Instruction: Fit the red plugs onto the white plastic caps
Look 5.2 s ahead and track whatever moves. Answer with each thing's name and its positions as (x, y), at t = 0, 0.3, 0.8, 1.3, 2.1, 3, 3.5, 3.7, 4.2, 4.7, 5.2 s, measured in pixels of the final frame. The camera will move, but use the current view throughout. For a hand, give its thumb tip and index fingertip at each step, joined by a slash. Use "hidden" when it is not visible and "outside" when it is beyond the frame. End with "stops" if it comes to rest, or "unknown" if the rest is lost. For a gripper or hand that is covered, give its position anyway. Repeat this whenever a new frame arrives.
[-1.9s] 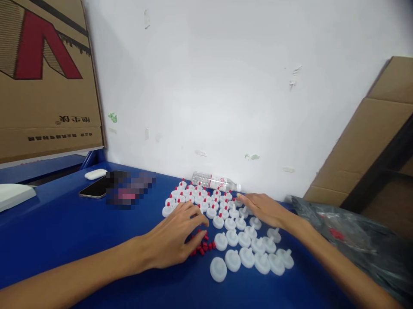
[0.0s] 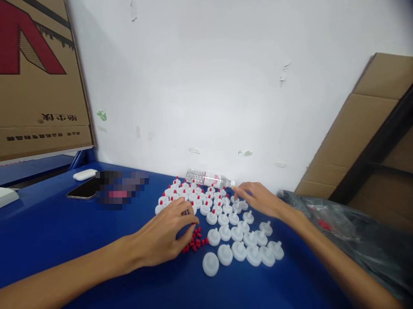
white plastic cap: hidden hidden (233, 194) (207, 227) hidden hidden hidden hidden hidden hidden hidden
white plastic cap: hidden hidden hidden hidden hidden hidden hidden (235, 181) (202, 208) (237, 179) hidden
left hand: (191, 226)/(200, 229) (191, 225)/(200, 227) (192, 222)/(200, 220) (195, 222)/(190, 232) (193, 222)/(195, 230) (192, 228)/(198, 228) (188, 222)/(197, 226) (188, 215)/(196, 218) (193, 209)/(191, 212) (192, 214)/(186, 225) (192, 226)/(197, 230)
right hand: (234, 188)/(235, 201) (227, 195)/(232, 208) (227, 193)/(226, 192) (198, 232)/(196, 225) (227, 191)/(236, 208) (225, 190)/(226, 202) (219, 185)/(226, 200) (223, 176)/(224, 182) (199, 217)/(188, 196) (226, 180)/(225, 178) (225, 189)/(227, 196)

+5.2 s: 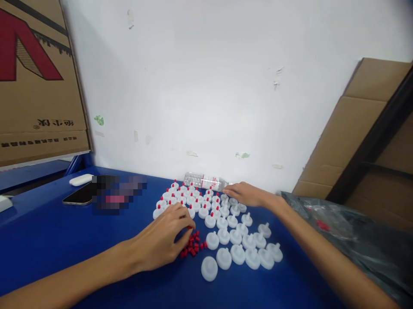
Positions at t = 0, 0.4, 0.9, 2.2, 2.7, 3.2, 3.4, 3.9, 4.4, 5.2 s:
white plastic cap: (210, 221) (210, 221) (214, 197) hidden hidden hidden hidden hidden hidden hidden
white plastic cap: hidden hidden hidden hidden (215, 214) (209, 199) (202, 212) (198, 213) (220, 198) hidden
left hand: (189, 230)/(195, 234) (190, 231)/(198, 231) (188, 218)/(195, 220) (190, 229)/(195, 232) (187, 226)/(194, 223) (189, 216)/(192, 212) (192, 218)/(191, 220) (189, 213)/(183, 227) (192, 225)/(192, 231) (189, 224)/(193, 228)
right hand: (223, 191)/(224, 199) (216, 216)/(212, 209) (208, 200)/(204, 198) (207, 219)/(206, 215) (218, 215)/(216, 210) (208, 202)/(205, 201) (200, 214)/(198, 214) (196, 223)/(196, 215) (214, 202)/(214, 199) (211, 202)/(223, 211)

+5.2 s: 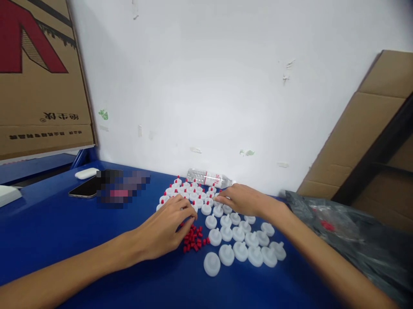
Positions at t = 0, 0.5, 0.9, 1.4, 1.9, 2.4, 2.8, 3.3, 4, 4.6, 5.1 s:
white plastic cap: hidden (219, 189) (208, 206) (204, 212) (197, 207) (194, 200) (238, 176) hidden hidden hidden hidden
white plastic cap: hidden hidden hidden hidden hidden hidden hidden hidden (224, 189) (204, 202) (218, 182)
small red plug: hidden hidden hidden hidden hidden hidden hidden hidden (193, 215) (192, 201) hidden
left hand: (193, 219)/(197, 223) (189, 207)/(194, 210) (196, 211)/(193, 213) (194, 212)/(197, 216) (191, 194)/(183, 217) (184, 193)/(173, 210) (195, 208)/(188, 223) (194, 222)/(199, 226) (192, 218)/(201, 217) (194, 204)/(191, 207) (185, 190)/(175, 213)
right hand: (215, 198)/(227, 207) (212, 191)/(212, 183) (202, 212)/(190, 196) (206, 222)/(179, 193) (199, 213)/(185, 204) (201, 197)/(197, 207) (230, 176)/(229, 176) (218, 196)/(223, 201) (215, 189)/(219, 193) (201, 208)/(198, 202) (216, 182)/(211, 189)

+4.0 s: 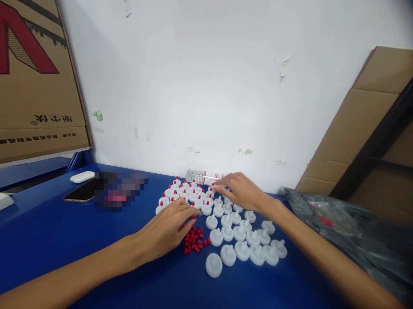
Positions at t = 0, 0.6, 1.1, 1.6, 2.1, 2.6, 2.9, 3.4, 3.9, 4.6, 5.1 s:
white plastic cap: (224, 189) (204, 204) (218, 182) hidden hidden hidden hidden hidden hidden hidden hidden
white plastic cap: hidden hidden hidden hidden hidden hidden (218, 199) (213, 193) (200, 206) (201, 196) (216, 193)
small red plug: (194, 217) (192, 203) hidden hidden hidden hidden hidden hidden hidden hidden hidden
left hand: (193, 220)/(202, 218) (195, 205)/(191, 208) (184, 192)/(175, 216) (192, 226)/(196, 228) (172, 233)/(151, 238) (188, 223)/(182, 231) (189, 213)/(184, 221) (190, 207)/(190, 208) (191, 206)/(184, 216) (188, 191)/(177, 212) (196, 226)/(194, 228)
right hand: (215, 189)/(219, 193) (201, 210)/(198, 203) (216, 182)/(211, 190) (219, 189)/(226, 199) (220, 186)/(228, 196) (217, 188)/(219, 195) (209, 205)/(207, 201) (208, 197)/(205, 194) (197, 216)/(192, 205) (208, 190)/(196, 193) (207, 197)/(208, 193)

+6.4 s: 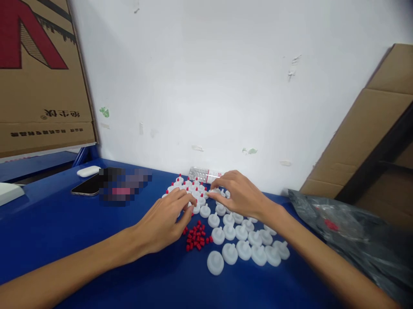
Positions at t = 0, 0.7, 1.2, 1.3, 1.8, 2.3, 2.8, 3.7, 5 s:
white plastic cap: (220, 193) (202, 204) (225, 181) (225, 183) hidden hidden hidden hidden hidden
white plastic cap: hidden hidden hidden hidden hidden hidden (210, 201) (228, 182) hidden
left hand: (192, 207)/(195, 210) (197, 206)/(196, 210) (192, 194)/(175, 215) (196, 208)/(182, 221) (192, 226)/(202, 229) (196, 223)/(204, 219) (195, 207)/(197, 202) (200, 216)/(195, 225) (194, 222)/(201, 226)
right hand: (209, 194)/(212, 191) (200, 213)/(196, 204) (221, 183)/(217, 180) (220, 184)/(217, 181) (210, 193)/(221, 203) (211, 193)/(215, 200) (203, 207)/(205, 201) (220, 181)/(219, 181) (215, 189)/(221, 199)

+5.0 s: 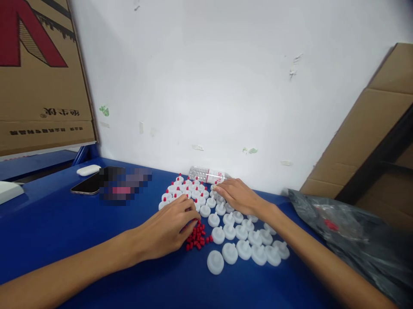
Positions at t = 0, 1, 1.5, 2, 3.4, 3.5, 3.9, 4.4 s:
left hand: (194, 222)/(201, 225) (194, 223)/(204, 221) (193, 222)/(204, 221) (194, 216)/(202, 216) (199, 221)/(194, 226) (199, 224)/(196, 228) (196, 216)/(197, 218) (178, 198)/(165, 206)
right hand: (216, 189)/(221, 198) (215, 189)/(219, 200) (214, 191)/(219, 199) (216, 189)/(215, 191) (221, 181)/(218, 184) (219, 184)/(217, 190) (217, 189)/(217, 196) (218, 186)/(227, 200)

